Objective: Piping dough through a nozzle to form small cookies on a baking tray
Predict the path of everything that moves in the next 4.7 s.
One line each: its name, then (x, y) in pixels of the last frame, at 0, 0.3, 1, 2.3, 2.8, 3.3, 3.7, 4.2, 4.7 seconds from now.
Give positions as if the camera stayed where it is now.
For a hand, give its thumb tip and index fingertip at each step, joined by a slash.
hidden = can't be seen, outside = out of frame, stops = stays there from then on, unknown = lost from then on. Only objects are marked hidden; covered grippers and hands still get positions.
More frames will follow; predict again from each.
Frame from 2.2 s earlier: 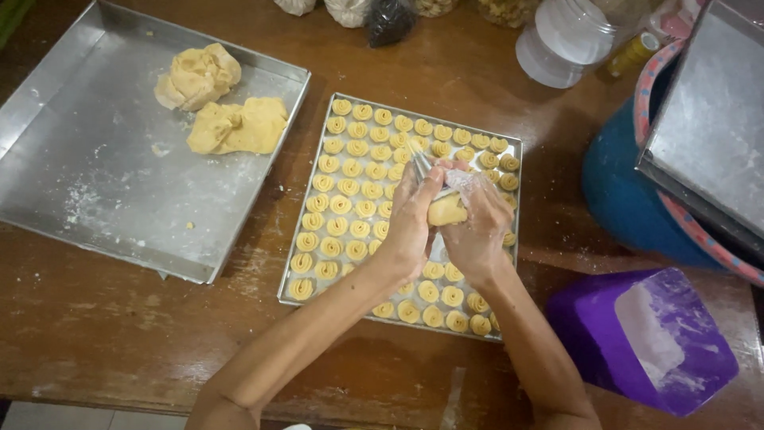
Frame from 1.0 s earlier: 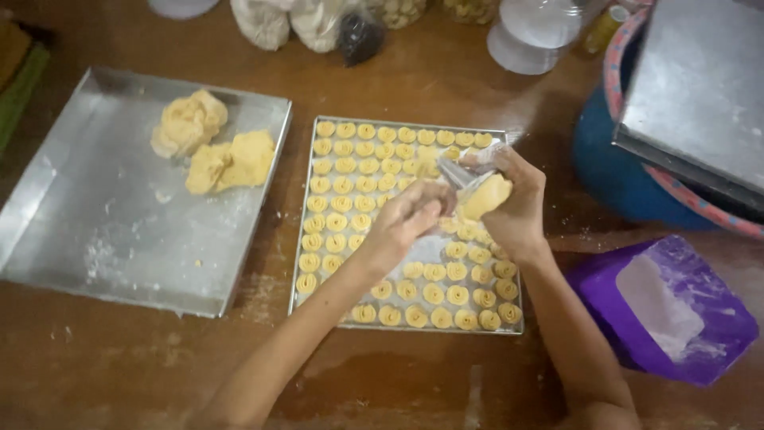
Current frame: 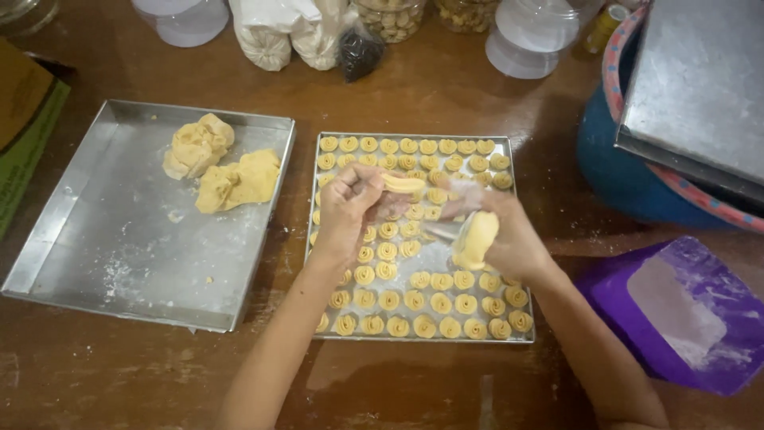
metal piping nozzle with dough: (456, 236) (444, 249) (451, 252) (500, 241) (497, 241) (497, 241) (493, 229) (421, 179) (403, 178)
swirled dough cookie: (403, 184) (405, 186) (411, 214) (442, 262) (441, 262) (441, 262) hidden hidden hidden
left hand: (383, 177)/(386, 178) (385, 180)/(383, 185) (409, 201)/(416, 192) (434, 255)/(435, 269) (405, 267)/(449, 248) (405, 267)/(437, 249) (412, 252)/(446, 223) (430, 168)/(439, 171) (397, 158)/(412, 162)
right hand: (437, 245)/(429, 211) (441, 258)/(424, 200) (445, 261)/(434, 221) (489, 257)/(484, 223) (484, 253)/(480, 221) (485, 256)/(478, 221) (477, 236)/(478, 197) (452, 192)/(448, 184) (446, 207)/(436, 168)

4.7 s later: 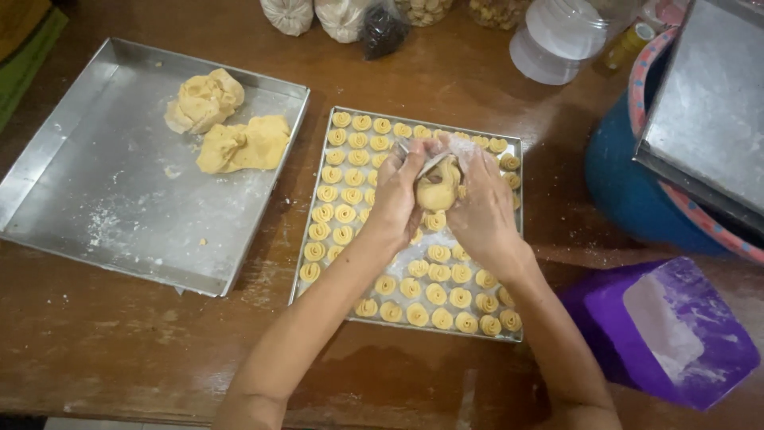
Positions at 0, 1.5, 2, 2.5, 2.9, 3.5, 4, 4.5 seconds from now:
metal piping nozzle with dough: (420, 162) (434, 170) (437, 174) (442, 170) (499, 183) (490, 178) (455, 216) (465, 225)
swirled dough cookie: hidden hidden (409, 138) (415, 149) (451, 169) (436, 190) (417, 157) (430, 189)
left hand: (419, 141)/(432, 148) (451, 161)/(459, 160) (446, 168)/(451, 159) (459, 165)/(444, 154) (437, 183)/(439, 171) (426, 172)/(427, 179) (401, 144)/(398, 153) (428, 177)/(432, 163)
right hand: (458, 198)/(455, 157) (444, 166)/(442, 171) (447, 166)/(448, 173) (446, 164)/(455, 170) (474, 190)/(490, 171) (452, 196)/(464, 173) (452, 211)/(441, 179) (481, 220)/(462, 212)

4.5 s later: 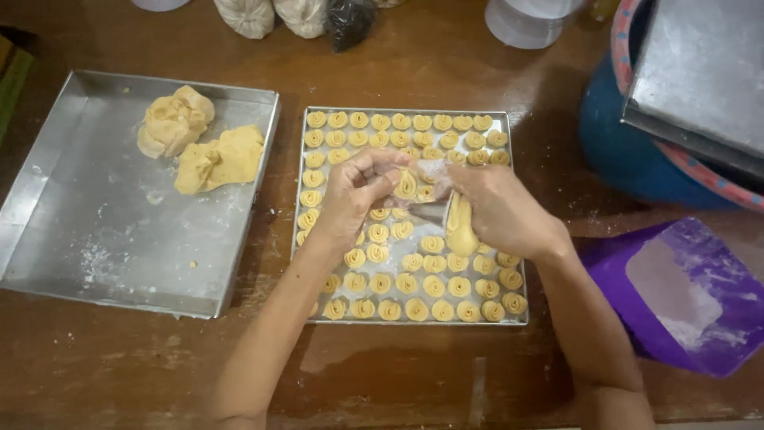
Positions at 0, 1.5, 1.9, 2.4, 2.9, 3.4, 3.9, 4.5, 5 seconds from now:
metal piping nozzle with dough: (449, 216) (500, 207) (494, 210) (484, 182) (396, 165) (376, 157) (397, 162) (382, 160) (357, 156)
swirled dough cookie: (407, 184) (433, 228) (433, 228) hidden hidden hidden hidden hidden hidden
left hand: (403, 172)/(405, 156) (419, 220)/(446, 210) (419, 221)/(438, 226) (427, 171)/(444, 158) (412, 159)/(414, 169) (394, 140)/(402, 146) (444, 206)/(415, 146) (414, 195)/(400, 153) (377, 156)/(368, 153)
right hand: (464, 208)/(443, 203) (490, 199)/(493, 191) (487, 208)/(490, 194) (465, 184)/(482, 183) (429, 174)/(425, 160) (421, 192)/(407, 150) (409, 177)/(407, 145) (419, 178)/(417, 173) (427, 183)/(400, 177)

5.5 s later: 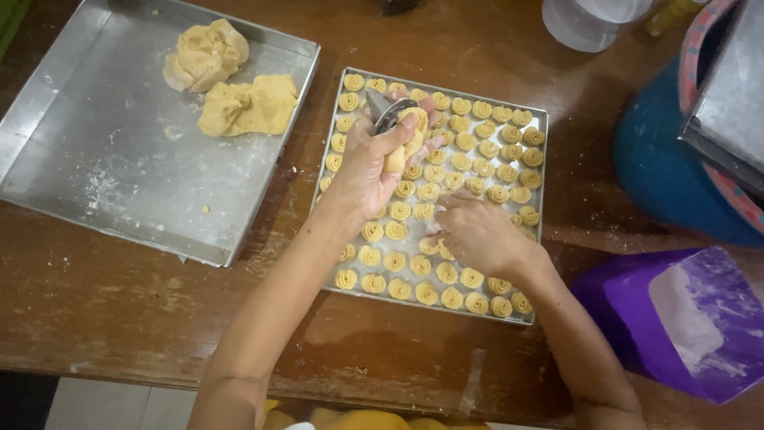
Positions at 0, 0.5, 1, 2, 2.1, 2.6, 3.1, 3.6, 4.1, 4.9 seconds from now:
right hand: (445, 234)/(447, 237) (442, 239)/(439, 240) (434, 233)/(439, 233) (433, 235)/(430, 235) (428, 236)/(423, 238) (445, 237)/(443, 239) (442, 241)/(437, 246) (439, 256)/(435, 259) (435, 244)/(423, 262) (426, 234)/(418, 233)

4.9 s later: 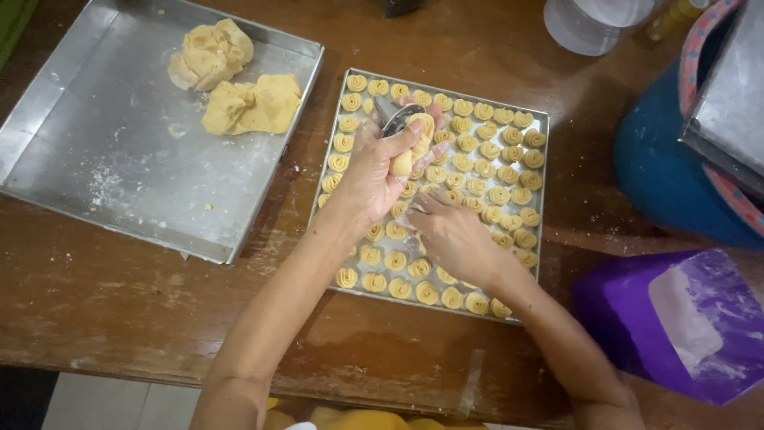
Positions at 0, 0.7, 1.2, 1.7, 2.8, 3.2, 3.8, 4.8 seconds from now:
metal piping nozzle with dough: (398, 118) (400, 119) (397, 118) (403, 119) (441, 141) (438, 141) (436, 143) (507, 146)
left hand: (425, 124)/(413, 101) (428, 125)/(416, 100) (426, 123)/(414, 98) (382, 96)/(413, 100) (462, 129)/(467, 122) (450, 121)/(455, 121) (454, 135)/(458, 134) (483, 176)/(487, 151)
right hand: (427, 236)/(420, 234) (419, 237)/(417, 234) (410, 243)/(400, 241) (459, 176)/(471, 126) (456, 168)/(456, 157) (438, 188)/(435, 159) (464, 161)/(447, 150) (499, 133)/(508, 121)

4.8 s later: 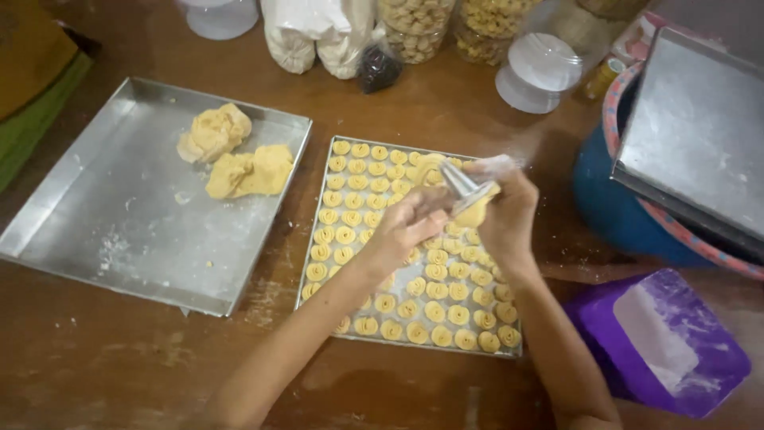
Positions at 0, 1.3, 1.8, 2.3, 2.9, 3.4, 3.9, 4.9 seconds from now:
metal piping nozzle with dough: (467, 191) (429, 247) (427, 254) (475, 243) (473, 249) stops
swirled dough cookie: (427, 167) (407, 186) (420, 224) (409, 256) (406, 270) stops
left hand: (447, 217)/(451, 196) (390, 174)/(390, 174) (423, 212)/(418, 197) (404, 257)/(411, 251) (408, 270)/(417, 267) (410, 271)/(417, 258) (399, 261)/(412, 260) (399, 254)/(397, 255)
right hand: (459, 181)/(464, 171) (426, 233)/(424, 214) (456, 262)/(444, 246) (505, 253)/(482, 231) (510, 255)/(462, 214) (508, 257)/(465, 225) (505, 252)/(457, 207) (512, 255)/(463, 221)

